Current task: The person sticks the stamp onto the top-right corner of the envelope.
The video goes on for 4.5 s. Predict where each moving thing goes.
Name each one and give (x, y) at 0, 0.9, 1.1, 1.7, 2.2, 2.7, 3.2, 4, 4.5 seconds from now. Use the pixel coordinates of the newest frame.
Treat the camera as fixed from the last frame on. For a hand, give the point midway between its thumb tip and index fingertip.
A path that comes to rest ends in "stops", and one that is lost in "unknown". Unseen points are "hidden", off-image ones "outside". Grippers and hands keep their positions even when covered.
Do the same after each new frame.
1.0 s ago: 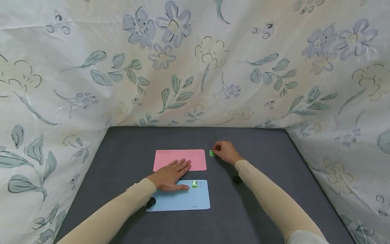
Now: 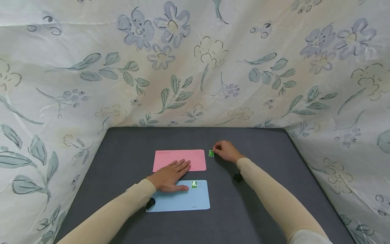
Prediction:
green postage stamp: (211, 153) (206, 152) (206, 152) (203, 154) (201, 153) (199, 152) (197, 153) (195, 153) (194, 153)
right hand: (214, 151) (210, 150) (209, 149) (207, 151) (204, 151) (202, 150) (201, 151) (198, 151) (197, 151)

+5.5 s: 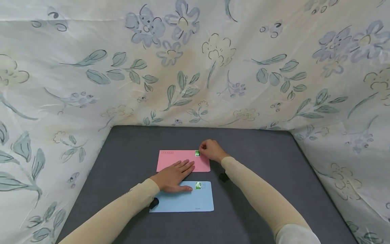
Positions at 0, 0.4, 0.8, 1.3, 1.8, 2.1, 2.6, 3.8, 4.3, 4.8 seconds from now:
left hand: (194, 179) (196, 175) (198, 170) stops
right hand: (201, 151) (201, 152) (201, 152) (201, 152) (201, 153) (202, 149) (203, 158) stops

